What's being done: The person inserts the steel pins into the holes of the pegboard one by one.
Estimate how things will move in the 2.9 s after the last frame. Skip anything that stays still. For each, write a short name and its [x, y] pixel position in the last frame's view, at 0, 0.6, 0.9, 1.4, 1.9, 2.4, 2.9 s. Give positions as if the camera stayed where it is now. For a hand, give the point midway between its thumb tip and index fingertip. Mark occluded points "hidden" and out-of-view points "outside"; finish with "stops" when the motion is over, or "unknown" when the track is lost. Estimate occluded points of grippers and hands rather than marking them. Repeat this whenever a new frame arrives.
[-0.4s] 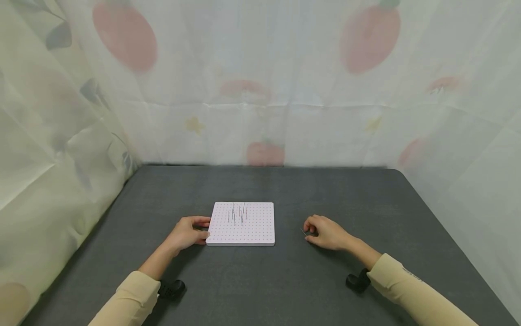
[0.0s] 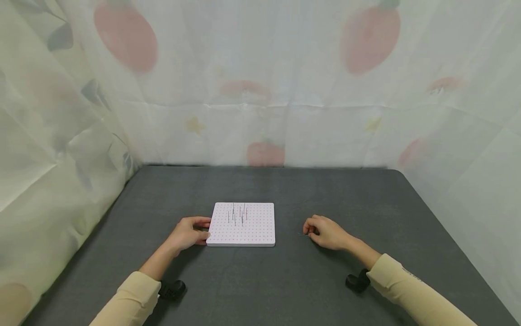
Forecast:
thin steel pin: hidden hidden hidden [306, 236] [303, 227] [289, 215] [273, 208]
right hand: [303, 236] [303, 238] [302, 237] [302, 237] [299, 229] [285, 217] [270, 212]

